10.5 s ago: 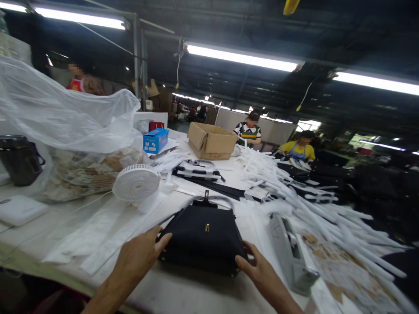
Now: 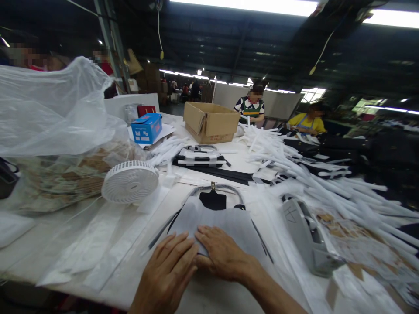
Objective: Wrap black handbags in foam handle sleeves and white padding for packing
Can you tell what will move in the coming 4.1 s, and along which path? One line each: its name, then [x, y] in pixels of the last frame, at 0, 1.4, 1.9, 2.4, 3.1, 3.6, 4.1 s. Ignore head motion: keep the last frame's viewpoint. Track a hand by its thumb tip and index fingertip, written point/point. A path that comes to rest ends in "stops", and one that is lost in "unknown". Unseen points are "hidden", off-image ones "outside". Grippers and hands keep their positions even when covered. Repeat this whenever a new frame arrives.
black handbag with gold clasp: [209, 229] [213, 232] [213, 232] [211, 232] [212, 233] [213, 234] [214, 237]
left hand: [189, 261]/[200, 248] [195, 252]/[204, 244] [208, 258]/[217, 244] [204, 256]/[217, 244] [207, 261]/[217, 244] [208, 265]/[219, 245] [214, 271]/[215, 245]
right hand: [192, 263]/[195, 235] [217, 277]/[212, 237] [222, 280]/[219, 236] [236, 236]/[231, 232] [210, 293]/[212, 238] [218, 276]/[215, 238] [221, 276]/[215, 239]

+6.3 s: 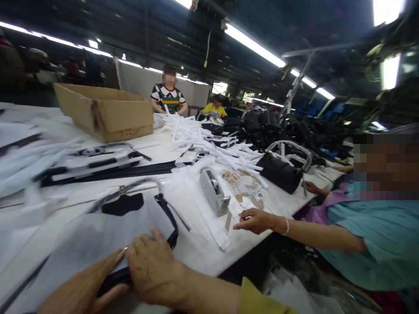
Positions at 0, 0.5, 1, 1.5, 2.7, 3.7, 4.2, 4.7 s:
white padding sheet: [108, 240] [117, 240] [117, 238] [118, 239] [117, 239] hidden hidden [109, 242]
left hand: [119, 280]/[124, 255] [117, 288]/[124, 254] stops
right hand: [126, 277]/[131, 251] [127, 280]/[129, 248] [127, 279]/[129, 248] [127, 278]/[129, 248] [127, 281]/[130, 248] [288, 192]/[281, 192] unknown

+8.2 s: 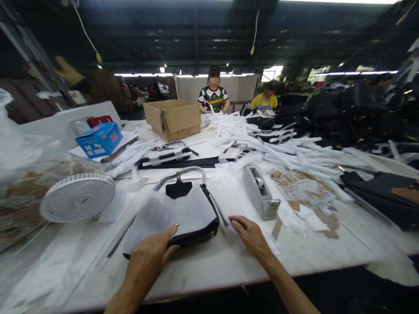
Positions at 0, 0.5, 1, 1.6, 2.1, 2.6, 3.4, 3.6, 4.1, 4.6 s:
black handbag with gold clasp: [175, 220] [174, 223] [170, 229] [165, 239] [168, 245] [166, 248] [161, 259] [162, 257] [161, 253] [166, 248]
white padding sheet: [172, 216] [170, 227] [172, 237] [174, 252] [159, 268] stops
left hand: [172, 241]/[175, 227] [169, 258]/[177, 239] [172, 274]/[176, 251] [176, 287]/[172, 258] [164, 248]/[177, 241] [169, 249]/[177, 246] [159, 243]/[172, 260] [159, 240]/[174, 251] [164, 232]/[179, 236] [174, 230]/[184, 239]
right hand: [233, 220]/[229, 219] [222, 196]/[222, 187] [198, 189]/[193, 181] [162, 196]/[166, 188] [177, 240]/[169, 223] [181, 242]/[178, 232] [156, 275]/[175, 279] [161, 266]/[177, 275] [166, 274]/[163, 266] [186, 251]/[187, 262]

